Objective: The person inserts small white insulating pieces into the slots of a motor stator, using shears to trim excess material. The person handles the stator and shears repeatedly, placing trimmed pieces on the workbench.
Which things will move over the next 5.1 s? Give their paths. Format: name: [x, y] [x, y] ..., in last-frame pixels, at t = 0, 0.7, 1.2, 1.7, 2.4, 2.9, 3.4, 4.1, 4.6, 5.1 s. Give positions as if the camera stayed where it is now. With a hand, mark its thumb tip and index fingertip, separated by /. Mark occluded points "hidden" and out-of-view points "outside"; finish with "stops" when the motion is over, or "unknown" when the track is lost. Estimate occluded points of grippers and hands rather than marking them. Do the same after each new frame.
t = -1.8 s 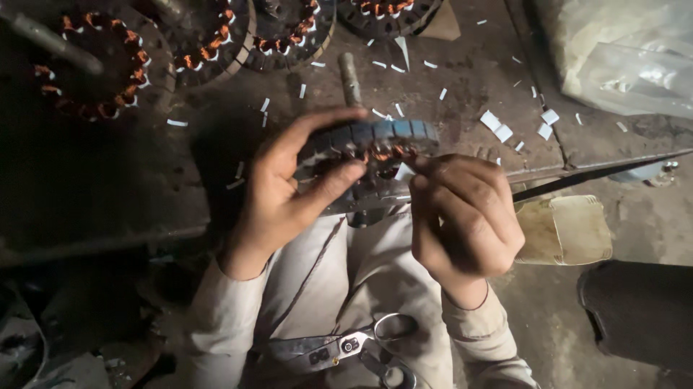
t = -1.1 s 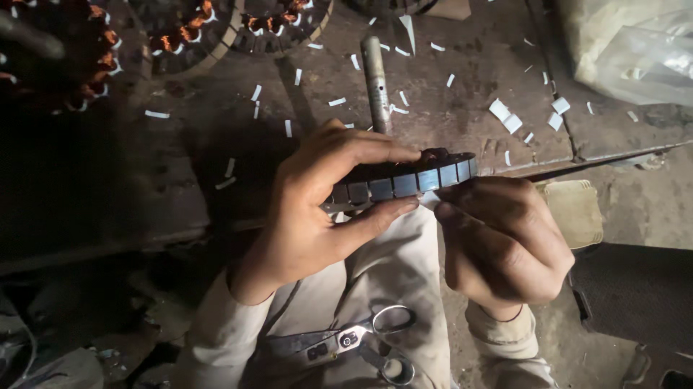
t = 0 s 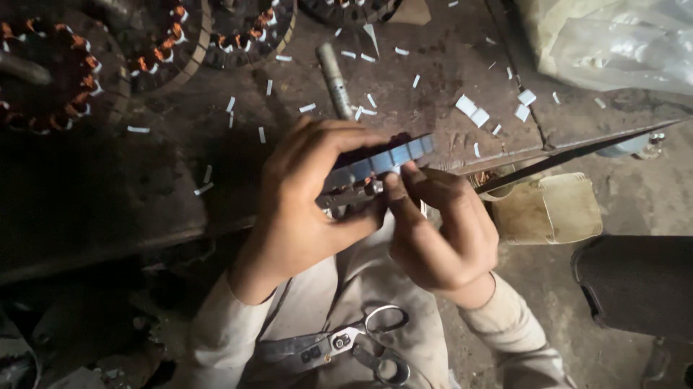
motor stator with copper windings and shaft: [368, 168] [367, 219] [375, 214] [374, 171] [376, 132] [374, 143] [384, 147] [382, 168] [376, 188] [375, 192]
left hand: [377, 198]/[373, 140] [395, 267]/[379, 217] [386, 246]/[389, 199] [386, 185]/[377, 145] [368, 140]/[353, 103] [375, 158]/[364, 116] [380, 157]/[380, 112] [382, 190]/[386, 143] [378, 205]/[386, 165] [368, 216]/[369, 164]
right hand: [402, 176]/[397, 169] [391, 270]/[420, 203] [382, 260]/[422, 176] [357, 222]/[409, 134] [345, 196]/[411, 94] [348, 187]/[416, 100] [349, 198]/[415, 106] [349, 211]/[415, 121] [391, 203]/[399, 153] [383, 204]/[404, 159]

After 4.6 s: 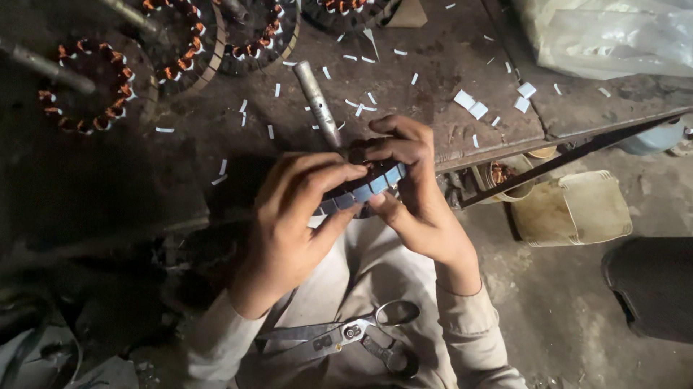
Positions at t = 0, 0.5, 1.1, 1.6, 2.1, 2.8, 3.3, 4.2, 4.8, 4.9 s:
motor stator with copper windings and shaft: [352, 186] [351, 190] [352, 203] [348, 208] [352, 204] [325, 114] [353, 108] stops
large metal shears: [352, 332] [352, 332] [352, 332] [352, 332] [352, 332] [352, 332] [351, 323] [392, 221] [378, 236] [378, 238]
small white insulating piece: [465, 99] [465, 99] [465, 99] [465, 99] [465, 99] [465, 99] [445, 115] [402, 148] [385, 168] [386, 168]
left hand: [356, 202]/[355, 165] [347, 212]/[339, 165] [352, 241]/[340, 189] [369, 261]/[345, 203] [370, 250]/[357, 205] [297, 68]/[283, 41] [470, 84]/[478, 86] [403, 154]/[410, 139] [388, 173]/[388, 161] [389, 174]/[387, 162]
right hand: [371, 200]/[376, 153] [362, 201]/[380, 159] [373, 232]/[394, 195] [360, 262]/[390, 189] [346, 261]/[394, 188] [386, 322]/[388, 301] [373, 344]/[372, 309] [362, 252]/[377, 226] [352, 253]/[362, 251] [357, 256]/[367, 254]

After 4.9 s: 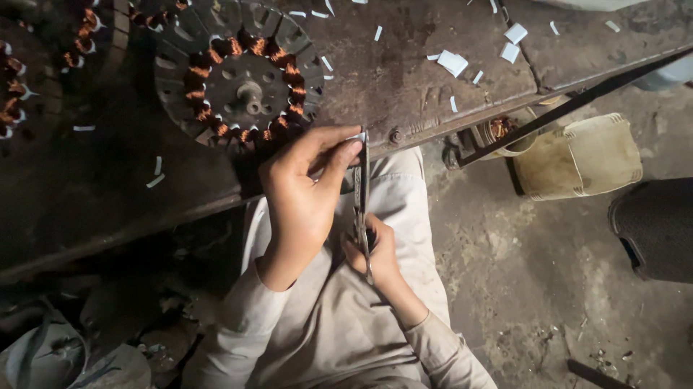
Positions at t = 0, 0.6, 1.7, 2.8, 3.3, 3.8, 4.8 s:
motor stator with copper windings and shaft: [241, 79] [241, 79] [284, 27] [300, 100] [303, 99] [303, 110] [303, 117]
large metal shears: [363, 214] [347, 260] [340, 279] stops
small white insulating piece: [356, 137] [257, 126] [357, 90] [330, 112] [345, 116] [341, 127] [345, 153]
left hand: [355, 142]/[352, 129] [253, 136]/[248, 120] outside [299, 111]/[290, 63] [305, 115]/[289, 63] [307, 129]/[293, 73] [303, 142]/[289, 88]
right hand: [342, 235]/[353, 232] [391, 294]/[378, 258] [368, 103]/[378, 94] [346, 113]/[357, 115] [362, 123]/[367, 112] [357, 135]/[366, 125] [358, 160]/[358, 143]

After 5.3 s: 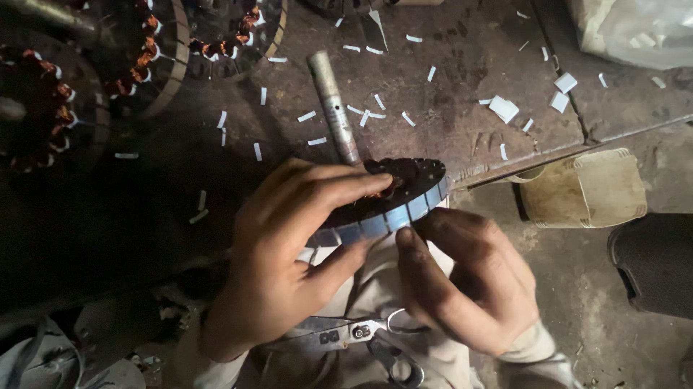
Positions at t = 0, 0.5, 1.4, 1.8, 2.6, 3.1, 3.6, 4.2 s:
motor stator with copper windings and shaft: [375, 203] [374, 202] [362, 234] [359, 236] [374, 137] [387, 131] [373, 130] [364, 133]
left hand: [370, 240]/[376, 180] [369, 229]/[388, 173] [389, 282]/[372, 234] [398, 284]/[372, 230] [396, 161]/[378, 107] [390, 140]/[378, 122] [372, 130]/[363, 111] [369, 127]/[338, 97]
right hand: [405, 247]/[412, 239] [425, 242]/[422, 244] [385, 262]/[409, 216] [377, 263]/[400, 223] [376, 179]/[419, 89] [398, 141]/[426, 109] [388, 141]/[404, 115] [427, 262]/[449, 241]

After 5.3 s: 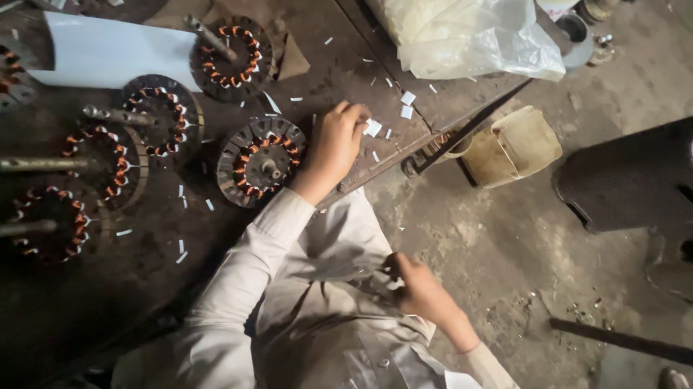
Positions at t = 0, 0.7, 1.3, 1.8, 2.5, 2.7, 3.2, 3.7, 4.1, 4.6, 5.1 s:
motor stator with copper windings and shaft: [263, 162] [263, 162] [263, 162] [263, 162] [263, 162] [263, 162] [263, 162] [263, 162] [264, 157] [278, 159] [278, 161]
large metal shears: [374, 281] [386, 238] [360, 221] [363, 205] [365, 186] [367, 153] [341, 105] [340, 99] stops
small white insulating piece: [368, 125] [362, 139] [357, 151] [358, 151] [360, 150] [345, 159] [317, 171] [284, 185] [266, 125] [278, 160] [276, 161]
small white insulating piece: hidden hidden hidden hidden hidden [346, 172] [237, 209] stops
left hand: [365, 125]/[365, 119] [363, 134]/[366, 135] [351, 152]/[352, 142] [350, 158]/[350, 147] [357, 150]/[356, 142] [340, 163]/[339, 152] [214, 205]/[202, 209] [271, 189]/[268, 181] [259, 146]/[233, 133] [268, 175]/[260, 160] [267, 178]/[261, 163]
right hand: [385, 294]/[385, 266] [381, 275]/[388, 246] [340, 244]/[354, 234] [343, 218]/[365, 209] [347, 218]/[367, 216] [367, 196]/[368, 177] [348, 151]/[349, 128] [289, 194]/[290, 183] [278, 129]/[280, 120] [299, 171]/[296, 165] [295, 171]/[295, 164]

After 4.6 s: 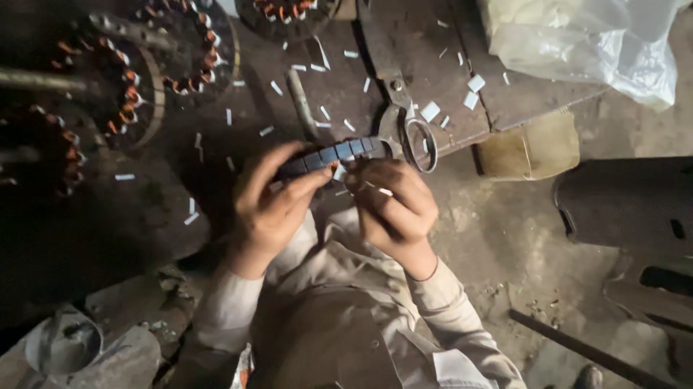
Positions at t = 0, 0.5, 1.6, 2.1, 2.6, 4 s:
motor stator with copper windings and shaft: [330, 158] [328, 159] [325, 160] [330, 161] [329, 162] [332, 189]
left hand: [318, 179]/[322, 169] [315, 181]/[321, 171] [314, 180]/[320, 169] [318, 185]/[326, 172] [331, 180]/[298, 146] [340, 207]/[314, 177]
right hand: [359, 188]/[362, 187] [354, 187]/[361, 186] [347, 176]/[360, 178] [355, 200]/[353, 178] [361, 207]/[345, 180] [339, 215]/[358, 154]

